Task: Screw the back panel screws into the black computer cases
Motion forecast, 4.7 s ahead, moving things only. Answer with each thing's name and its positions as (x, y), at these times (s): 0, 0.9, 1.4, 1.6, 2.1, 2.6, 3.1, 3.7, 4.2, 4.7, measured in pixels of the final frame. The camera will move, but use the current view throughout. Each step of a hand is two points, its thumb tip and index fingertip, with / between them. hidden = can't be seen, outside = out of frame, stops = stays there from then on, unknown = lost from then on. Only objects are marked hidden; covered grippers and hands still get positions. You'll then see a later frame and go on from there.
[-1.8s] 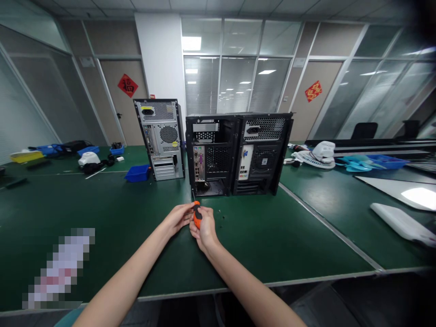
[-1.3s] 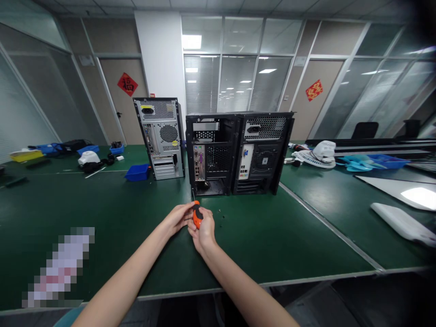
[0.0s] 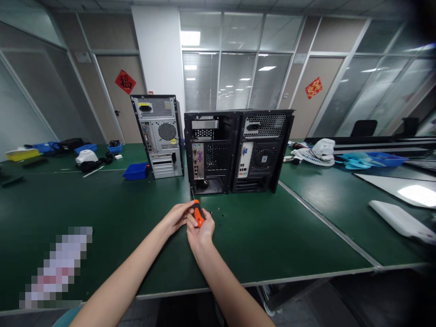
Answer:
orange and black screwdriver: (196, 208) (196, 207) (198, 208) (199, 207) (223, 206) (236, 200) (243, 202) (245, 207) (246, 206) (244, 197)
left hand: (196, 201)/(194, 210) (194, 202)/(196, 208) (195, 202)/(198, 204) (195, 201)/(198, 207) (198, 204)/(199, 207) (209, 215)/(212, 212) (216, 217)/(218, 212) (215, 214)/(214, 213) (214, 212)/(215, 212) (206, 194)/(204, 193)
right hand: (203, 208)/(198, 210) (202, 210)/(198, 210) (204, 209)/(200, 208) (206, 210)/(202, 207) (229, 205)/(228, 207) (249, 209)/(238, 197) (257, 211)/(247, 205) (260, 214)/(249, 207) (261, 214)/(249, 206) (254, 206)/(247, 197)

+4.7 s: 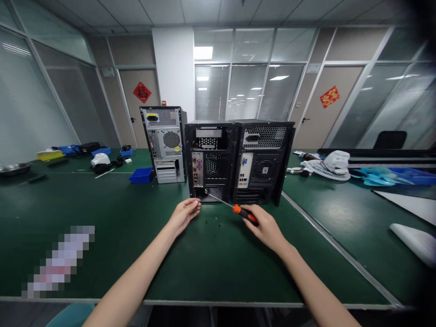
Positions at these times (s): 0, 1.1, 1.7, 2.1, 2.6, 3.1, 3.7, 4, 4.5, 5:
orange and black screwdriver: (237, 209) (231, 215) (231, 212) (249, 197) (274, 177) (272, 178) (272, 153) (265, 135) (253, 116) (251, 119)
small dark screw: (200, 203) (200, 203) (199, 197) (217, 174) (249, 149) (249, 148) (269, 114) (272, 90) (258, 72) (252, 76)
left hand: (199, 202)/(199, 201) (199, 202)/(199, 201) (199, 196)/(198, 196) (206, 175)/(203, 171) (235, 153)/(228, 143) (239, 154)/(231, 148) (238, 151)/(231, 148) (237, 151)/(230, 148) stops
right hand: (247, 219)/(240, 209) (242, 223)/(234, 213) (242, 222)/(235, 207) (257, 209)/(254, 195) (278, 189)/(280, 180) (277, 189)/(278, 182) (263, 163)/(269, 162) (249, 148)/(260, 145) (242, 129)/(247, 123) (240, 135)/(246, 128)

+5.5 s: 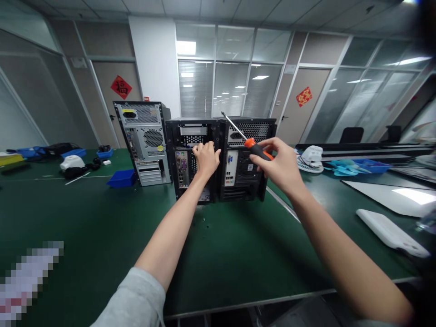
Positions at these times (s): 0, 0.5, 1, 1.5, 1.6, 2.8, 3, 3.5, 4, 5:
orange and black screwdriver: (250, 144) (248, 158) (246, 157) (242, 153) (240, 151) (226, 147) (226, 150) (226, 146) (227, 138) (238, 145)
small dark screw: (223, 114) (220, 140) (219, 140) (218, 140) (218, 140) hidden hidden hidden hidden hidden
right hand: (253, 156)/(257, 148) (256, 168)/(256, 161) (255, 167)/(255, 160) (254, 161)/(251, 157) (253, 158)/(249, 157) (227, 159)/(227, 157) (229, 166)/(226, 156) (230, 160)/(227, 149) (237, 141)/(237, 145) (249, 150)/(253, 157)

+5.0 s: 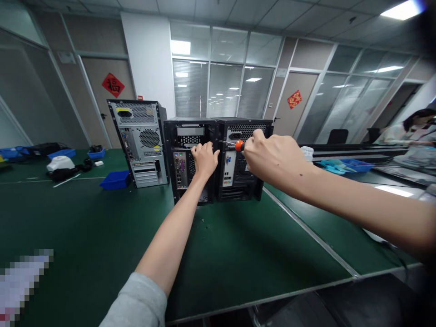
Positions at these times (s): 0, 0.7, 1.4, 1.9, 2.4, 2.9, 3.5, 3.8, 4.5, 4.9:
orange and black screwdriver: (240, 145) (238, 155) (237, 157) (234, 156) (234, 152) (233, 148) (231, 141) (237, 144) (227, 143) (232, 144)
right hand: (252, 151)/(254, 157) (241, 161)/(246, 165) (239, 155)/(237, 165) (238, 154)/(231, 158) unknown

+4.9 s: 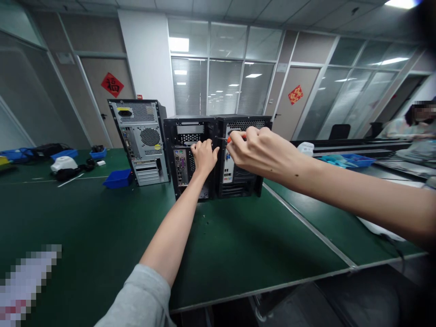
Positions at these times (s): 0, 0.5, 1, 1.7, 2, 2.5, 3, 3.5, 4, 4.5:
orange and black screwdriver: (230, 140) (231, 143) (229, 146) (228, 152) (230, 152) (230, 149) (229, 150) (225, 149) (225, 153) (229, 151)
right hand: (241, 147)/(237, 155) (247, 148)/(240, 154) (238, 156)/(236, 150) (225, 165)/(231, 154) (227, 156)/(229, 156) (232, 149)/(233, 151) (234, 147)/(234, 151) (232, 148)/(229, 151) (231, 154)/(226, 155) (238, 153)/(231, 144)

